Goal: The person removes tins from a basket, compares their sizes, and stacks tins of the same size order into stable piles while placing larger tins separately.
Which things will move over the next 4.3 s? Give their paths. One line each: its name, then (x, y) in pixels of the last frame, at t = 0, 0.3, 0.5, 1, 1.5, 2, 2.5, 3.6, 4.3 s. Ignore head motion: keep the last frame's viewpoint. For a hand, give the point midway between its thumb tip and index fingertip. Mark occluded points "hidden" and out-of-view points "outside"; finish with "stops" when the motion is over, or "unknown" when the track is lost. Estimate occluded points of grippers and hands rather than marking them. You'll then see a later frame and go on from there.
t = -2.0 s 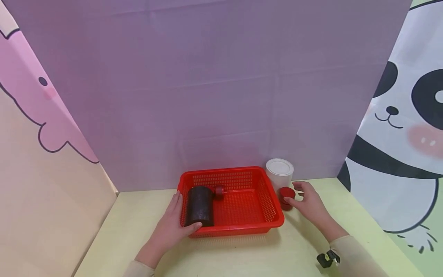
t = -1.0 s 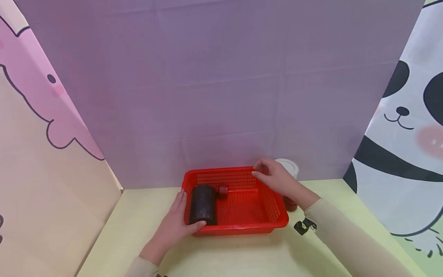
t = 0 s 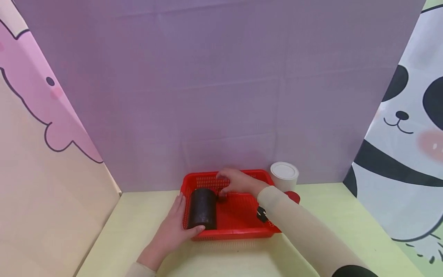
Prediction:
small red tin: (222, 196) (222, 196) (222, 196) (221, 193) (223, 193) (223, 194) (223, 193) (224, 187) (237, 184)
right hand: (227, 184) (227, 188) (227, 191) (227, 192) (228, 195) (228, 194) (228, 195) (231, 188) (241, 184)

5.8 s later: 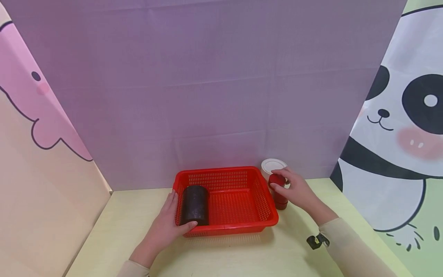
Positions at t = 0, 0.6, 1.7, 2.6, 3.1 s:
right hand: (278, 178) (285, 179) (286, 184) (287, 177) (251, 176)

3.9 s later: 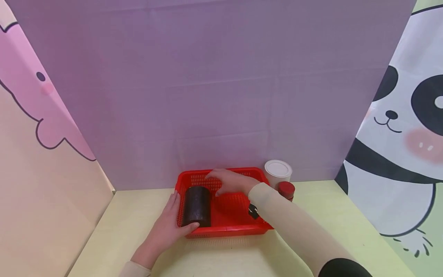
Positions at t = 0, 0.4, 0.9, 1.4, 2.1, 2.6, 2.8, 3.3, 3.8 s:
small red tin: hidden hidden hidden hidden hidden hidden (213, 188) (217, 185) (221, 182)

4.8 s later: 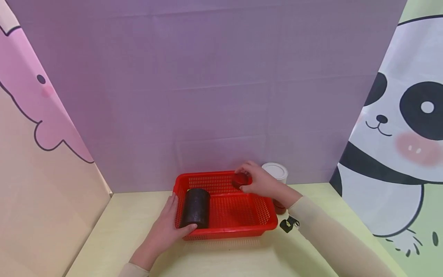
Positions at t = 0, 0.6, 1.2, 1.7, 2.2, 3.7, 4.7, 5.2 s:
small red tin: (241, 179) (260, 177) (274, 179) (280, 181) (284, 181) stops
right hand: (246, 180) (264, 177) (277, 178) (284, 179) (288, 180) (288, 182) (264, 184) (243, 186)

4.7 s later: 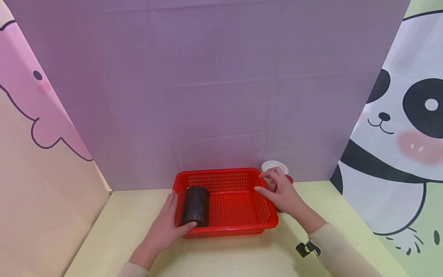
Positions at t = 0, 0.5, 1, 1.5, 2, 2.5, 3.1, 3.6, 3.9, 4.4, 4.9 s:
right hand: (264, 182) (244, 184) (228, 187) (213, 188) (205, 192) (204, 195) (201, 197) (200, 198) (198, 196) stops

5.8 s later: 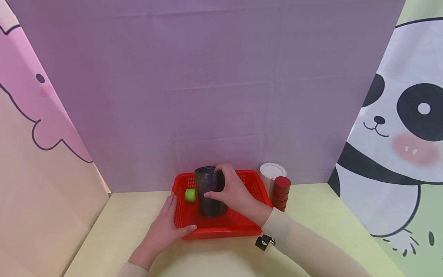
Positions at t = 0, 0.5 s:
large black tin: (211, 192) (235, 175)
right hand: (219, 181) (244, 166)

